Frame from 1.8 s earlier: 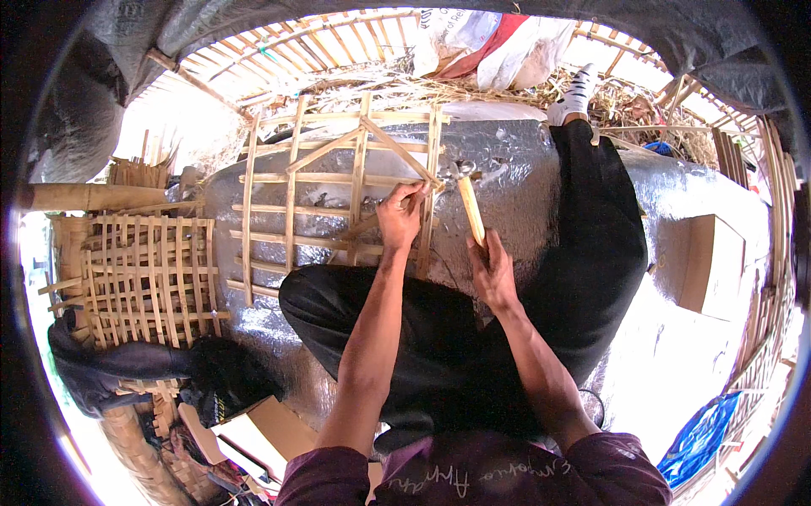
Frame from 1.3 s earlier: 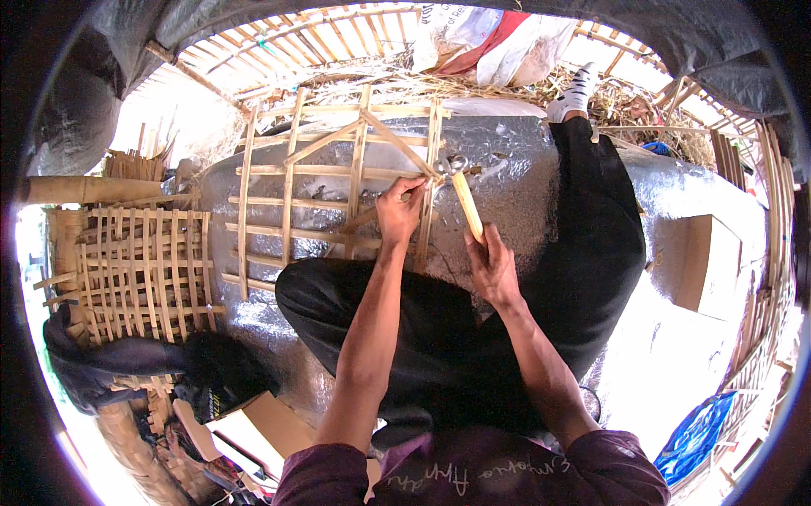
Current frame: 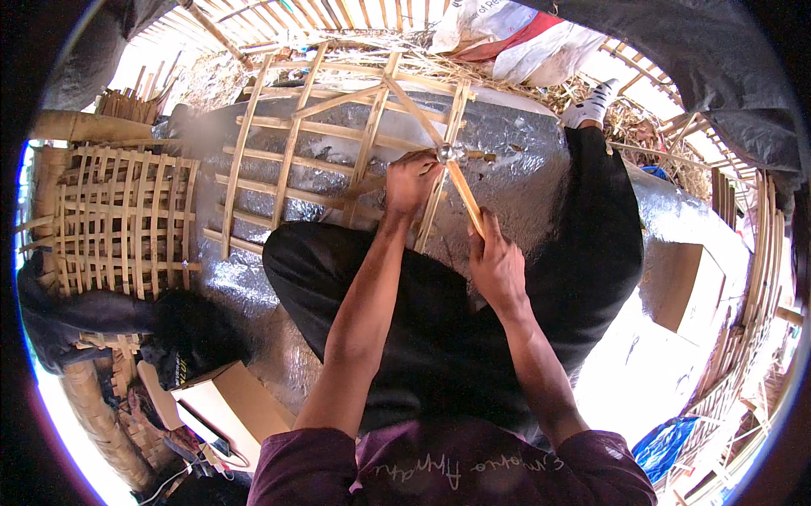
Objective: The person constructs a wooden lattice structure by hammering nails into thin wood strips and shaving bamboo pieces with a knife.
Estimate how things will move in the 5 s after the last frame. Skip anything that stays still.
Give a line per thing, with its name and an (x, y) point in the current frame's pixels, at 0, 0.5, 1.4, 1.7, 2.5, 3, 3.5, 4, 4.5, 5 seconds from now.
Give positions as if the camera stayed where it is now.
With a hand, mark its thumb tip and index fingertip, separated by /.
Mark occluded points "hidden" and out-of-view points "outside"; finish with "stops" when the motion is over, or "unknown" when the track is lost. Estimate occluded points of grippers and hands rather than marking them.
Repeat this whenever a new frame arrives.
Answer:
claw hammer with wooden handle: (468, 196) (469, 190) (468, 191) (468, 191) (470, 195) (489, 194) (484, 192) (490, 196) (476, 195) (465, 192)
left hand: (440, 163)/(437, 157) (442, 164)/(438, 158) (442, 165)/(438, 161) (443, 164)/(437, 159) (443, 163)/(440, 158) (440, 161)/(433, 158) (431, 156)/(423, 153) (427, 154)/(416, 150) (424, 153)/(417, 149) (418, 151)/(407, 149)
right hand: (475, 229)/(485, 209) (473, 231)/(481, 216) (470, 234)/(478, 221) (469, 232)/(477, 222) (469, 231)/(479, 226) (484, 231)/(490, 232) (476, 226)/(479, 220) (484, 221)/(481, 220) (469, 223)/(472, 218) (454, 224)/(460, 215)

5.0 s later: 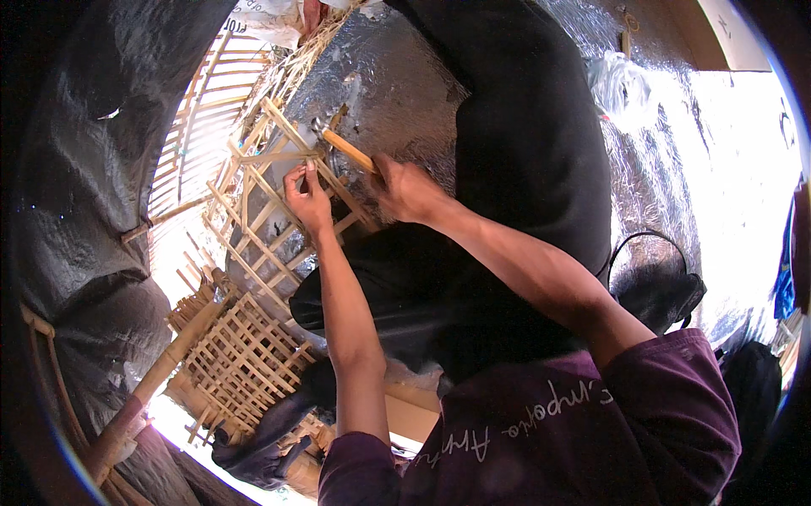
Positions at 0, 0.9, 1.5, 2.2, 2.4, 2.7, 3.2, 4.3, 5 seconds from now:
claw hammer with wooden handle: (357, 156) (369, 151) (382, 175) (372, 167) (369, 150) (356, 151) (340, 159) (322, 152) (349, 150)
left hand: (310, 165)/(307, 170) (309, 163)/(308, 168) (312, 160)/(309, 166) (311, 160)/(309, 165) (312, 159)/(310, 165) (315, 156)/(312, 161) (325, 152)/(319, 154) stops
right hand: (374, 187)/(379, 171) (371, 159)/(381, 165) (388, 189)/(400, 188) (369, 173)/(380, 182) (374, 163)/(383, 166) (366, 168)/(384, 167) (368, 179)/(372, 163) (354, 179)/(361, 167) (376, 172)/(389, 165)

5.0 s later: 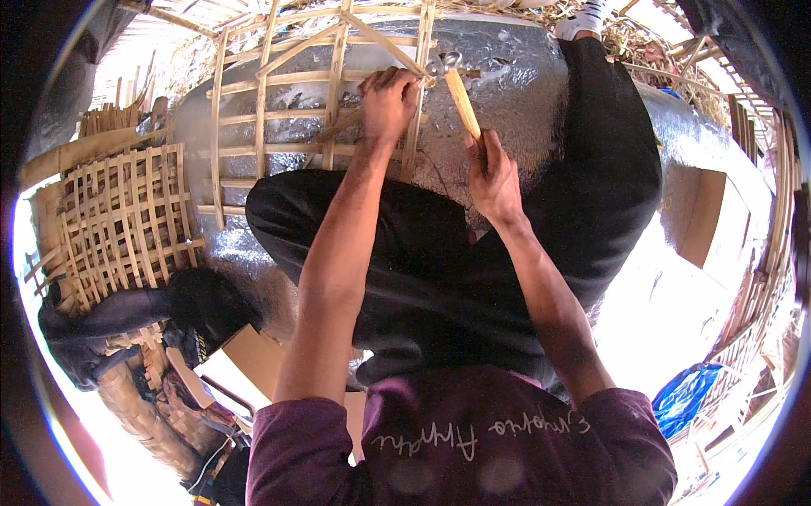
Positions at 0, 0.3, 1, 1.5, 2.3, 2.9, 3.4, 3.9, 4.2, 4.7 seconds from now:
claw hammer with wooden handle: (464, 106) (466, 100) (455, 95) (457, 100) (448, 108) (455, 103) (452, 107) (470, 82) (461, 91) (469, 103)
left hand: (420, 82)/(412, 80) (420, 85)/(411, 84) (420, 86)/(411, 86) (420, 86)/(411, 85) (419, 85)/(410, 84) (421, 86)/(407, 83) (423, 82)/(399, 70) (422, 88)/(394, 68) (423, 87)/(392, 60) (429, 95)/(400, 58)

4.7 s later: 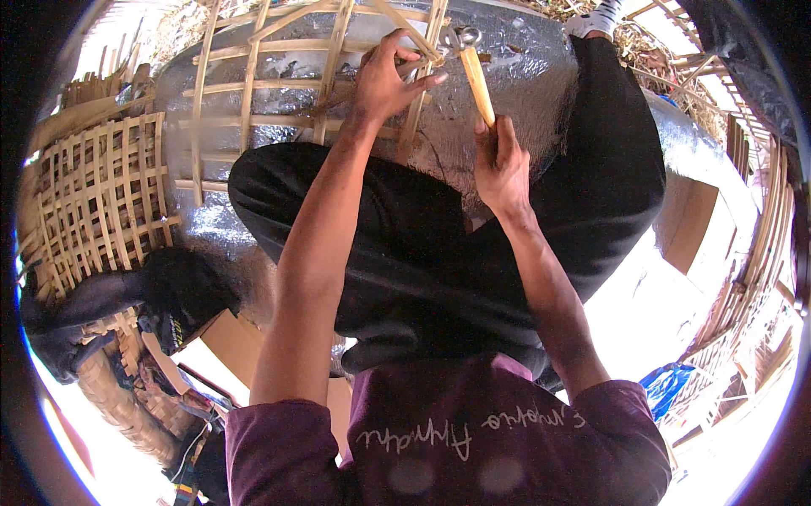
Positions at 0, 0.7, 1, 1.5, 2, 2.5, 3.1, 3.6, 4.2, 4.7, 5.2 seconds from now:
claw hammer with wooden handle: (479, 86) (432, 103) (438, 105) (434, 103) (431, 110) (433, 111) (438, 100) (428, 111) (460, 100) (460, 96) (474, 90)
left hand: (434, 73)/(408, 32) (353, 45)/(352, 33) (366, 57)/(356, 42) (348, 55)/(327, 46) (348, 51)/(327, 44) (342, 57)/(329, 51) (348, 54)/(332, 47) (340, 51)/(329, 47) (349, 50)/(328, 46) (351, 47)/(330, 42) (350, 48)/(334, 46)
right hand: (479, 128)/(489, 130) (444, 138)/(450, 131) (446, 139)/(451, 130) (448, 138)/(454, 132) (444, 143)/(451, 135) (447, 144)/(453, 133) (448, 136)/(453, 129) (440, 147)/(448, 137) (468, 141)/(477, 131) (474, 137)/(477, 123) (479, 134)/(487, 128)

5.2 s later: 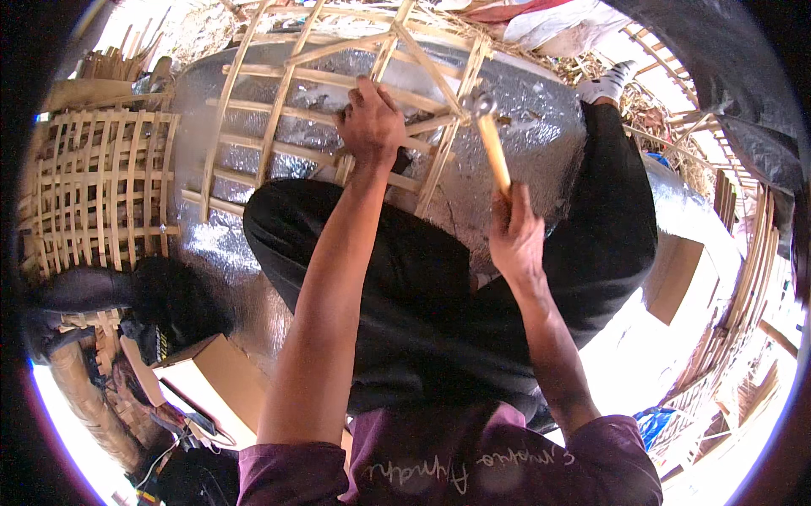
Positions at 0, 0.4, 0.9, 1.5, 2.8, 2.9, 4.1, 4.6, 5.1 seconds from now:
claw hammer with wooden handle: (495, 156) (506, 142) (508, 163) (498, 157) (501, 175) (498, 159) (495, 166) (517, 171) (522, 184)
right hand: (495, 197)/(503, 193) (506, 189)/(514, 187) (500, 198)/(509, 192) (498, 195)/(509, 193) (493, 193)/(505, 191) (500, 192)/(510, 193) (507, 196)/(515, 193) (526, 193)/(535, 186) (524, 194)/(533, 187)

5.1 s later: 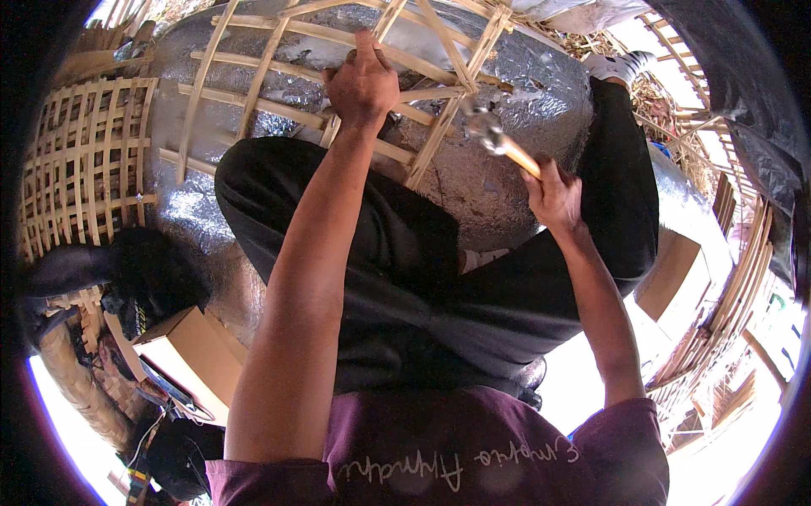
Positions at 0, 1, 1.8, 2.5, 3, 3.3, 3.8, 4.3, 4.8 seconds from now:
claw hammer with wooden handle: (522, 158) (510, 178) (511, 221) (514, 206) (523, 142) (524, 194) (560, 135) (478, 155) (534, 146)
left hand: (379, 48)/(368, 36) (376, 50)/(364, 35) (372, 54)/(355, 38) (371, 54)/(353, 38) (371, 51)/(355, 38) (373, 50)/(357, 39) (373, 51)/(355, 40) (367, 51)/(347, 42) (373, 51)/(355, 36)
right hand: (523, 168)/(534, 162) (531, 170)/(538, 150) (529, 160)/(534, 143) (540, 166)/(544, 146) (548, 145)/(549, 124) (545, 145)/(544, 131) (550, 147)/(555, 133) (492, 183)/(501, 181) (518, 174)/(531, 176)

